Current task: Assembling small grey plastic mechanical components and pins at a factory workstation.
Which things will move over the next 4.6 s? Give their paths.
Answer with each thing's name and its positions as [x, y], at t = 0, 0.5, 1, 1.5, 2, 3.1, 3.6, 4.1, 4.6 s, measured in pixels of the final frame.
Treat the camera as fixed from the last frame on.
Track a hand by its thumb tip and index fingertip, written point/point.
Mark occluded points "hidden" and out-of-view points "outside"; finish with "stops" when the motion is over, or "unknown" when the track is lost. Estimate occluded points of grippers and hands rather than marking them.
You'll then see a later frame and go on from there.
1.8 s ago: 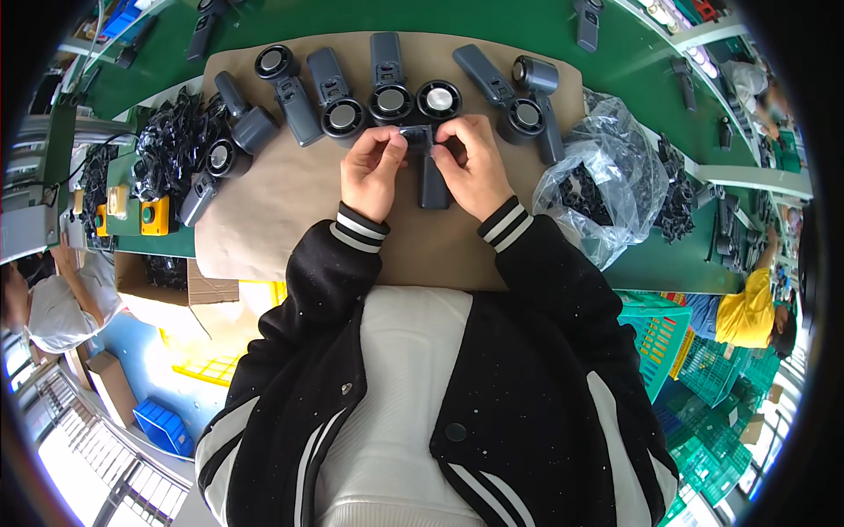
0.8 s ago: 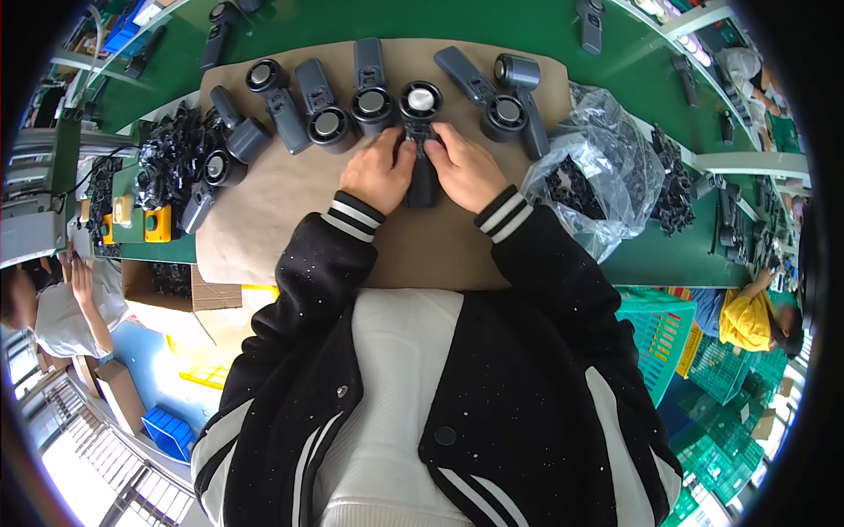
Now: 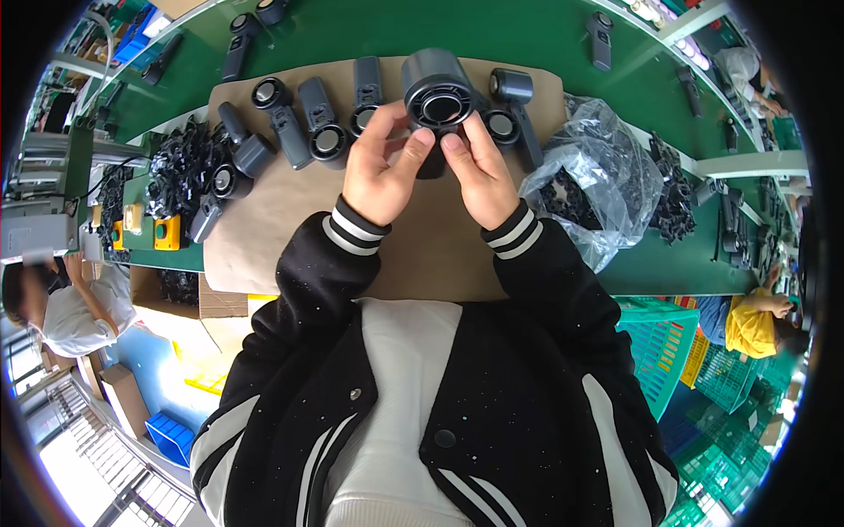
grey handheld fan: [434, 125] [519, 109] outside [265, 39] stops
grey handheld fan: [272, 8] [272, 8] [272, 8] outside outside [444, 184] stops
small black plastic cover: hidden hidden hidden hidden hidden hidden [178, 147] [425, 175] [441, 183]
thin metal tool: hidden [486, 185] [577, 233] [620, 260] [644, 277] [655, 260] stops
left hand: [425, 146]/[424, 119] [482, 109]/[479, 90] outside outside [311, 0]/outside [195, 155]/[190, 143] [193, 135]/[190, 124] [414, 177]/[425, 158] [427, 193]/[432, 181]
right hand: [444, 138]/[435, 115] [506, 107]/[498, 88] [459, 187]/[460, 164] [551, 169]/[539, 136] [666, 255]/[669, 248] [580, 182]/[581, 180] [592, 176]/[587, 162] [545, 173]/[537, 160] [474, 184]/[471, 171]

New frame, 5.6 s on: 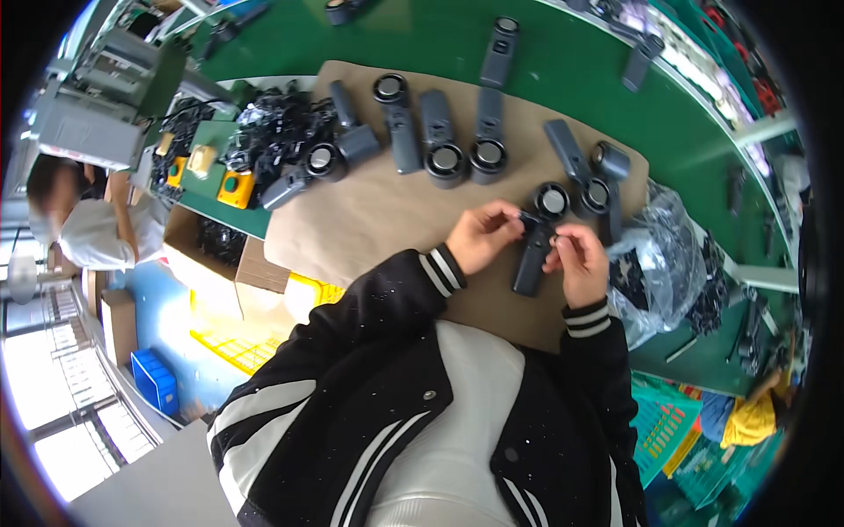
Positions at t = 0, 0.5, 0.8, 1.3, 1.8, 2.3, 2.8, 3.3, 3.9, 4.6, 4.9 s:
grey handheld fan: [539, 237] [539, 237] [539, 237] [529, 231] [535, 213] [543, 214] [544, 210] [558, 172] [597, 51] stops
grey handheld fan: [346, 8] [346, 8] [346, 8] [346, 8] [346, 8] [346, 8] [346, 8] [346, 8] outside outside [517, 234]
small black plastic cover: [530, 219] [527, 214] [531, 217] [531, 223] [540, 215] [549, 222] [556, 219] hidden hidden hidden hidden
left hand: [516, 229]/[520, 219] [515, 225]/[519, 217] [516, 222]/[520, 212] [516, 230]/[516, 212] [528, 234]/[533, 202] [535, 234]/[546, 198] [542, 230]/[554, 202] [568, 186]/[564, 167] [462, 9]/outside [422, 4]/outside [484, 199]/[529, 212]
right hand: [559, 244]/[555, 234] [539, 245]/[539, 235] [545, 235]/[552, 230] [542, 236]/[548, 226] [546, 234]/[551, 209] [553, 235]/[560, 206] [562, 232]/[566, 204] [610, 220]/[618, 190] [702, 389]/[707, 376] [714, 421]/[692, 413] [640, 297]/[637, 295]

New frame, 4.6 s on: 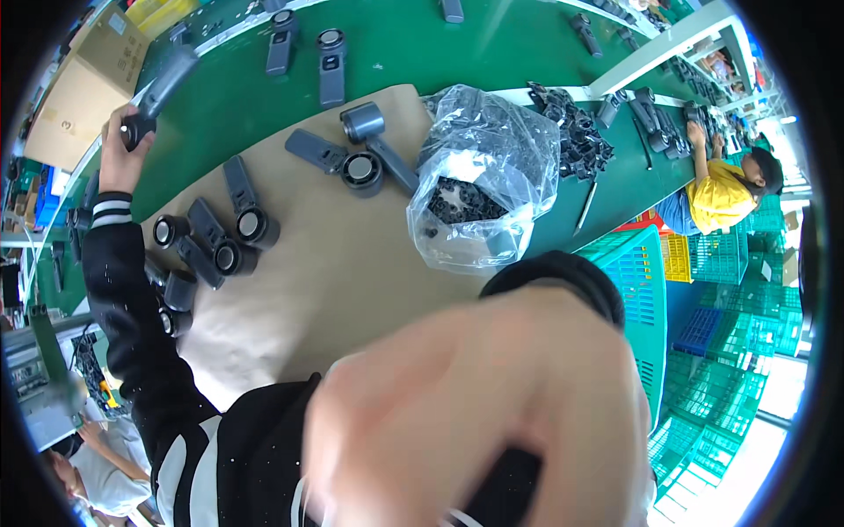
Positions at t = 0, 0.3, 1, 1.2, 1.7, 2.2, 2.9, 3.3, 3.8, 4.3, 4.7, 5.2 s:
grey handheld fan: [154, 97] [307, 275] [339, 281] stops
small black plastic cover: hidden hidden hidden hidden hidden hidden hidden [150, 299] [315, 289] [311, 277] [310, 278] [314, 272]
left hand: [145, 136]/[140, 110] [272, 264]/[306, 247] [146, 298]/[136, 286] [142, 298]/[136, 283] [126, 301]/[123, 292] [126, 302]/[124, 299] [109, 302]/[106, 296] [147, 316]/[139, 290] [320, 293]/[314, 272] [316, 286]/[311, 266] [317, 289]/[311, 278] [311, 282]/[308, 274]
right hand: [548, 411]/[515, 399] [492, 209]/[490, 209] [478, 191]/[471, 177] [483, 188]/[474, 172] [480, 196]/[468, 184] [484, 195]/[470, 180] [417, 218]/[401, 202] [381, 255]/[364, 244] [351, 296]/[339, 296] [357, 290]/[352, 290] [352, 285]/[348, 281] [340, 282]/[334, 274]

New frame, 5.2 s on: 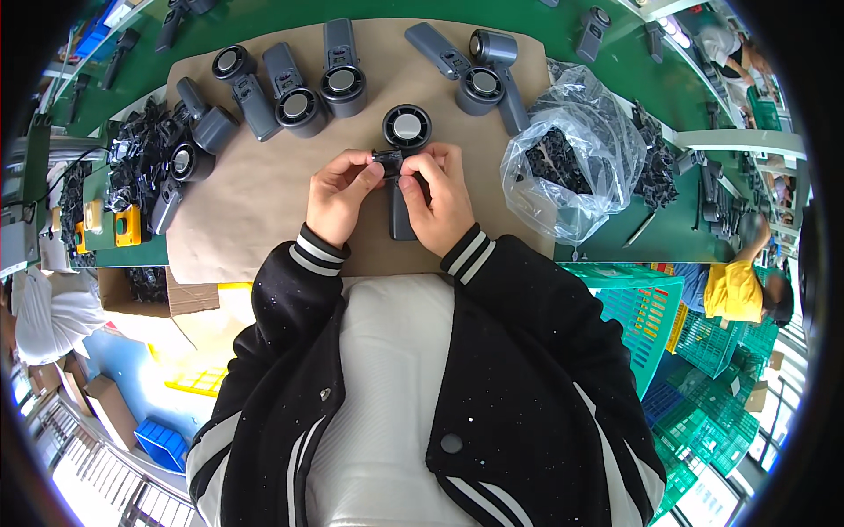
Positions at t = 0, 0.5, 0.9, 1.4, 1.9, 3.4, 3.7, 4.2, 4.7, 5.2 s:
grey handheld fan: [405, 174] [405, 174] [409, 170] [411, 168] [420, 155] [458, 19] outside outside outside outside
small black plastic cover: [386, 162] [400, 163] [409, 162] [410, 167] [417, 158] hidden hidden hidden hidden hidden
left hand: [377, 171]/[379, 161] [384, 170]/[388, 163] [397, 174]/[393, 158] [400, 179]/[401, 151] [405, 182]/[403, 140] [430, 20]/[434, 12] outside outside outside outside
right hand: [409, 184]/[409, 172] [426, 170]/[433, 158] [424, 177]/[429, 163] [420, 181]/[423, 157] [429, 173]/[431, 147] [547, 128]/[548, 103] [592, 154]/[596, 138] [563, 150]/[563, 135] stops

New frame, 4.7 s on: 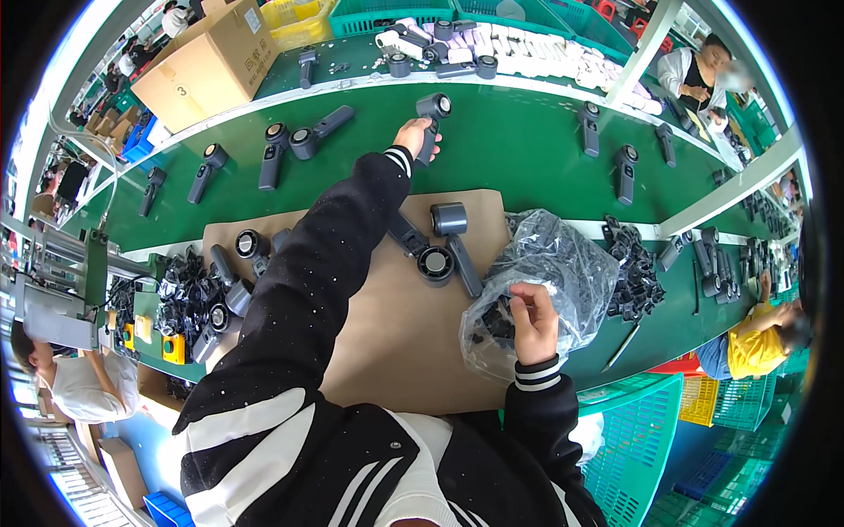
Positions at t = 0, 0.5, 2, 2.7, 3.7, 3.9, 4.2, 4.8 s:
grey handheld fan: [429, 128] [432, 124] [439, 181] stops
grey handheld fan: [320, 130] [320, 130] [380, 303] [395, 343] stops
small black plastic cover: hidden hidden hidden hidden [286, 324] [372, 331] [396, 332] [400, 336]
left hand: [428, 123]/[430, 126] [434, 125]/[434, 123] [376, 282]/[404, 278] [209, 286]/[204, 269] [277, 331]/[281, 315] [361, 341]/[363, 329] [385, 339]/[385, 331] [389, 343]/[388, 337]
right hand: [515, 306]/[512, 292] [515, 305]/[510, 292] [508, 305]/[503, 300] [483, 311]/[473, 298] [404, 351]/[403, 342] [405, 346]/[406, 336] [407, 343]/[410, 331] [409, 334]/[413, 332]

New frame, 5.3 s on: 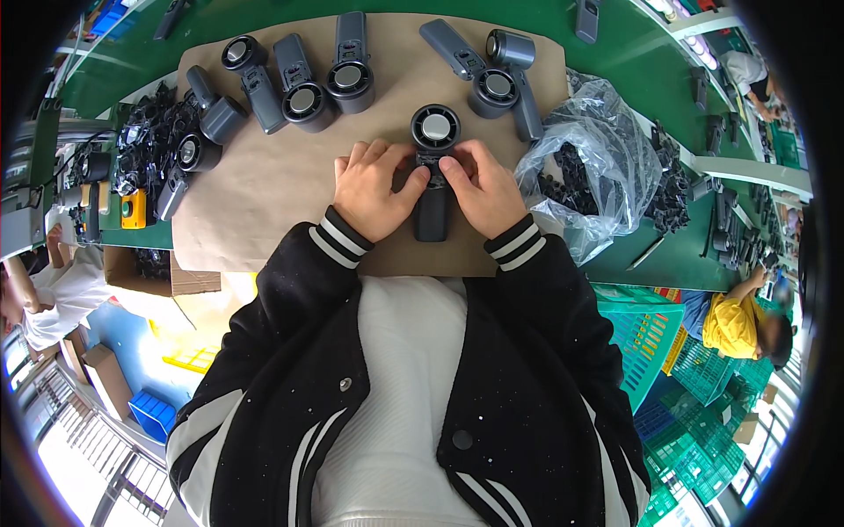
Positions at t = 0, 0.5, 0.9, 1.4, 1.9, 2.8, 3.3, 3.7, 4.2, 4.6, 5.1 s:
grey handheld fan: [433, 173] [439, 156] [470, 141] [539, 146] outside outside stops
grey handheld fan: [350, 59] [350, 59] [350, 59] [350, 59] [375, 54] [426, 48] [394, 139] [407, 138] stops
small black plastic cover: [433, 166] [438, 157] [461, 150] hidden hidden hidden hidden hidden hidden hidden hidden
left hand: [414, 173]/[411, 157] [430, 182]/[431, 152] [451, 167]/[455, 132] [510, 151]/[509, 123] outside [386, 73]/[384, 38] [402, 195]/[382, 142] [214, 107]/[210, 91] [186, 113]/[186, 104] [190, 111]/[189, 105] [193, 99]/[191, 94]
right hand: [449, 168]/[455, 163] [448, 176]/[447, 149] [470, 167]/[469, 136] [527, 154]/[528, 113] [598, 152]/[597, 133] [562, 176]/[563, 177] [612, 160]/[608, 149] [612, 162]/[608, 150] [462, 136]/[453, 130] [423, 152]/[420, 145] [416, 145]/[413, 133]

